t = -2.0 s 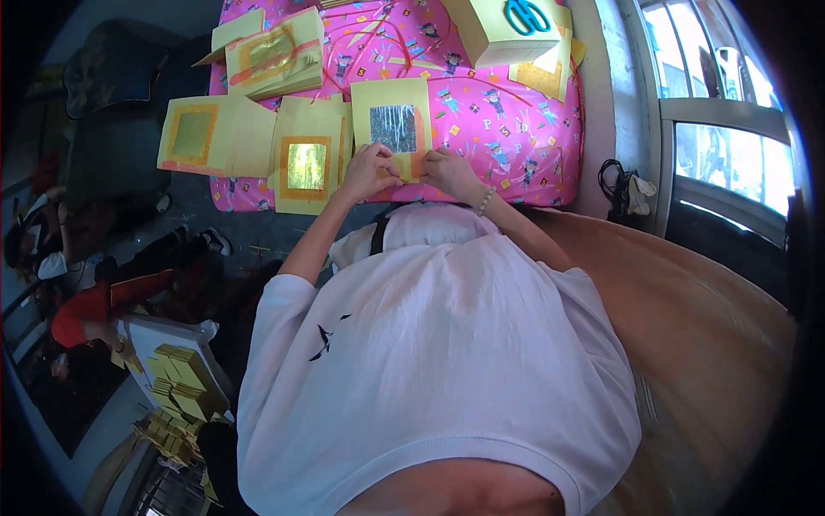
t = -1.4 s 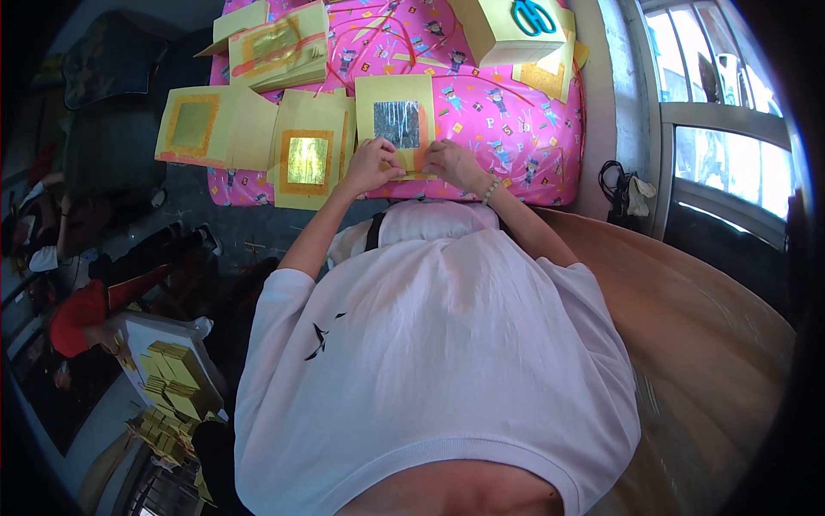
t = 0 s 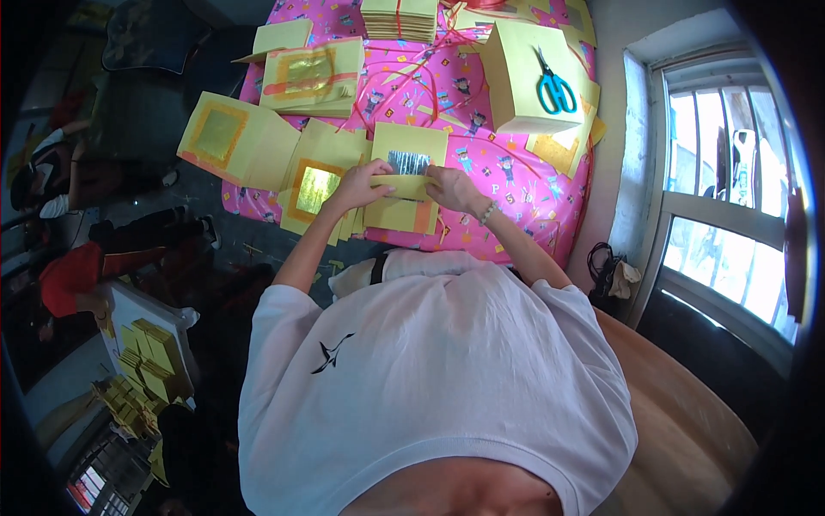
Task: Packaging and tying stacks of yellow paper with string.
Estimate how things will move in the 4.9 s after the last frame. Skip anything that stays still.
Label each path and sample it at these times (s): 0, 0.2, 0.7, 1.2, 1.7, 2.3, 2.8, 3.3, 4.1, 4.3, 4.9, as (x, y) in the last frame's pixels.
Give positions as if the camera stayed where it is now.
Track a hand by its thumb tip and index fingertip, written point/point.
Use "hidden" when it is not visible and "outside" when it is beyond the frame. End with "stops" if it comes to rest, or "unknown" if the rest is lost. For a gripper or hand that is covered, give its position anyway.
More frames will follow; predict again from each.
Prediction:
yellow paper sheet with silver foil: (407, 165) (407, 160) (411, 152) (412, 152) (411, 155) (413, 153) (412, 156) (411, 152) (410, 149) (430, 157) (487, 194)
left hand: (391, 188)/(389, 170) (397, 180)/(387, 148) (417, 175)/(409, 143) (417, 178)/(409, 147) unknown
right hand: (429, 188)/(431, 178) (433, 167)/(433, 156) (435, 143)/(439, 134) (424, 141)/(421, 126) (419, 143)/(413, 131) (426, 180)/(430, 176) (426, 184)/(432, 181) (426, 182)/(432, 177) (427, 176)/(437, 158) (459, 171)/(467, 164) (516, 209)/(528, 200)

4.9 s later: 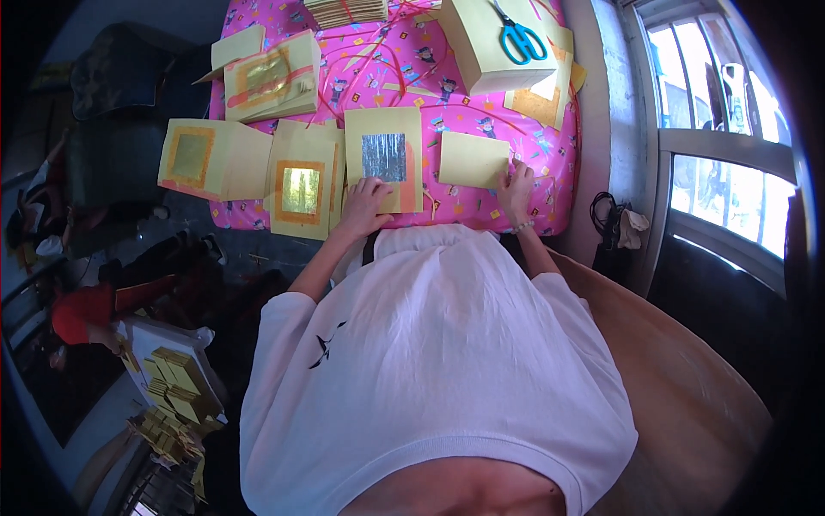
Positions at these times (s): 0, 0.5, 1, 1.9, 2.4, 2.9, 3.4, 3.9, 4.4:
yellow paper sheet with silver foil: (384, 159) (384, 158) (383, 158) (384, 148) (386, 136) stops
left hand: (389, 216)/(389, 190) (386, 213)/(385, 194) (389, 207)/(386, 201) (386, 184)/(384, 165) (399, 152)/(380, 117) stops
right hand: (507, 171)/(518, 160) (419, 214)/(416, 199) (416, 207)/(420, 201) (418, 177)/(424, 176) (413, 117)/(422, 118) (395, 119)/(393, 108) (395, 121)/(391, 110) (395, 119)/(391, 107) (412, 166)/(415, 162)

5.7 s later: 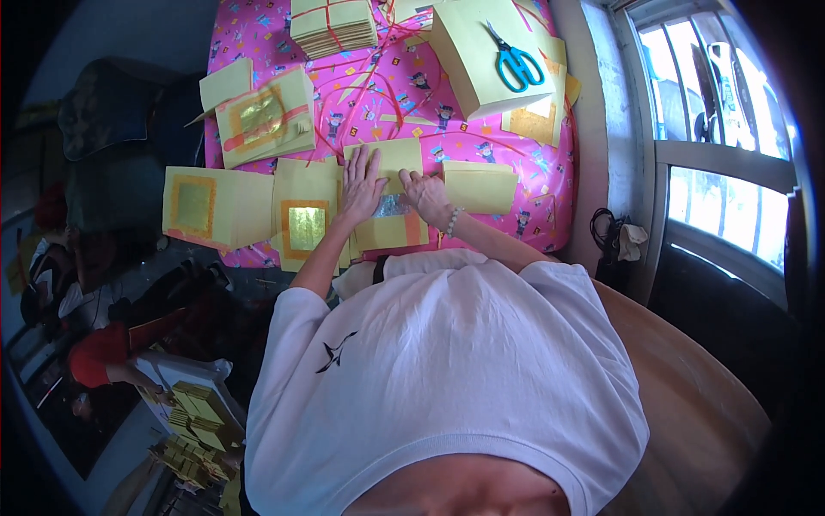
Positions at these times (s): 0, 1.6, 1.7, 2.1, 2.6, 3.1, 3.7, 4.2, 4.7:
yellow paper sheet with silver foil: (385, 166) (473, 183) (473, 183) (473, 183) (480, 186) stops
left hand: (383, 178)/(374, 148) (450, 190)/(437, 180) (449, 190)/(437, 180) (448, 192)/(436, 180) (453, 190)/(445, 152) (397, 248)/(394, 231) (396, 240)/(391, 233) (396, 238)/(392, 232) (395, 230)/(394, 213)
right hand: (405, 192)/(409, 182) (497, 182)/(503, 181) (497, 182)/(503, 181) (496, 184)/(506, 184) (498, 185)/(509, 179) (428, 236)/(425, 220) (421, 237)/(425, 228) (420, 235)/(425, 228) (417, 214)/(426, 210)

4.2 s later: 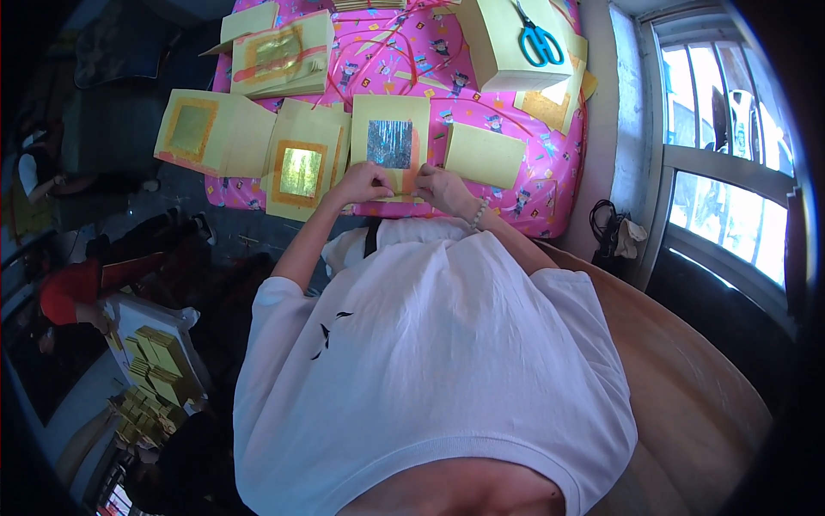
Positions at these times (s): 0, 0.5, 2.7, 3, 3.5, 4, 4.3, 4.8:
yellow paper sheet with silver foil: (389, 146) (390, 138) (394, 127) (394, 125) (393, 126) (392, 126) stops
left hand: (390, 196)/(387, 189) (391, 182)/(393, 164) unknown
right hand: (415, 196)/(421, 190) (416, 171)/(426, 170) (403, 107)/(390, 92) (414, 138)/(416, 132) (418, 152)/(420, 142) (419, 145)/(417, 141) (421, 144)/(417, 137) (415, 139)/(411, 130)

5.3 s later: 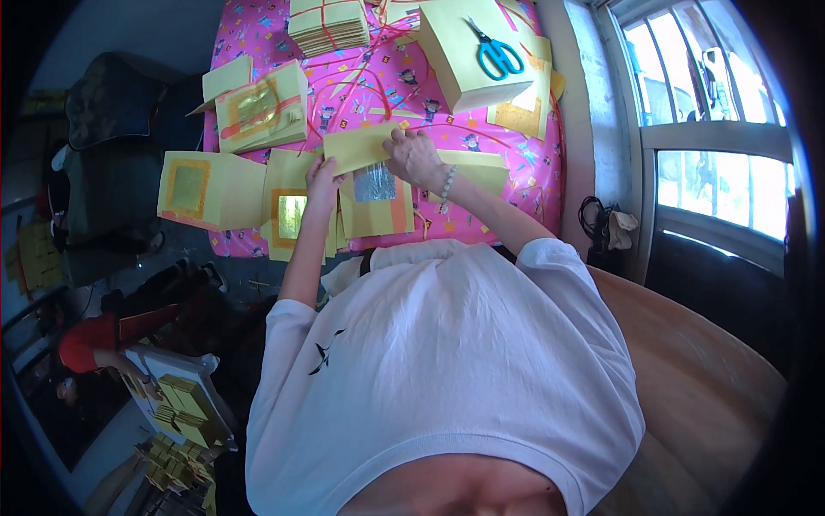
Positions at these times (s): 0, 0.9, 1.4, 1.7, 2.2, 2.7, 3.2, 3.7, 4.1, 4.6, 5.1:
yellow paper sheet with silver foil: (361, 147) (466, 175) stops
yellow paper sheet with silver foil: (375, 184) (375, 184) (375, 184) (375, 184) (375, 184) (373, 181) (373, 181) (372, 178) (368, 165) (368, 152) (369, 153)
left hand: (333, 157)/(329, 151) (437, 181)/(429, 172) (436, 181)/(428, 173) (434, 180)/(427, 157) (390, 204)/(387, 191) (384, 235)/(380, 220) (383, 229)/(379, 225) (383, 228)/(380, 218) (390, 199)/(381, 169) (392, 178)/(374, 148) unknown
right hand: (393, 166)/(395, 147) (488, 186)/(498, 178) (486, 183)/(496, 174) (486, 183)/(500, 171) (494, 175)/(506, 164) (410, 233)/(406, 215) (409, 225)/(413, 221) (406, 212)/(413, 206) (403, 146)/(413, 143) (393, 136)/(398, 126) (384, 143)/(375, 134)

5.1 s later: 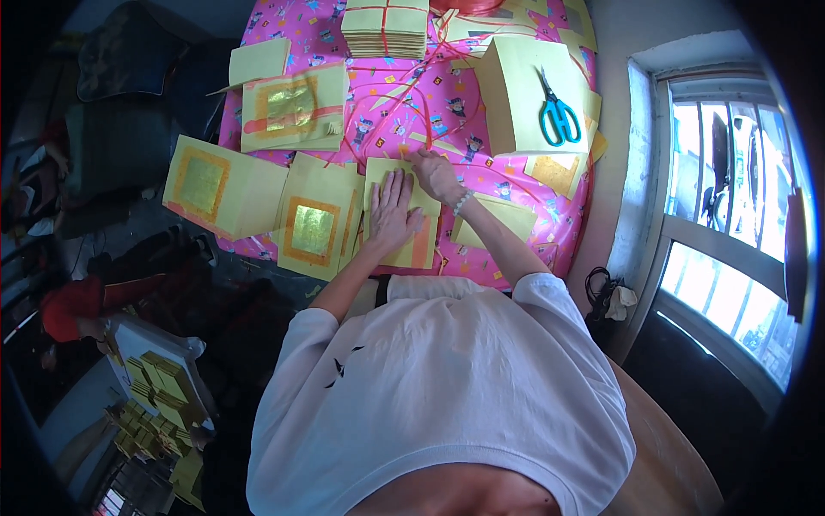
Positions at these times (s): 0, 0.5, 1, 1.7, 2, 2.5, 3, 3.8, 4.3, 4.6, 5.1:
yellow paper sheet with silver foil: (405, 187) (405, 188) (404, 189) (406, 188) (403, 188) (402, 185) (395, 175) (489, 214) (488, 216) (488, 218) (493, 222)
right hand: (415, 169)/(407, 157) (414, 167)/(402, 154) (419, 179)/(420, 167) (428, 208)/(428, 201) (429, 205)/(427, 199) (428, 202)/(426, 194) (430, 205)/(435, 191) (514, 232)/(522, 220) (513, 233)/(523, 221) (511, 233)/(522, 221) (518, 231)/(527, 221)

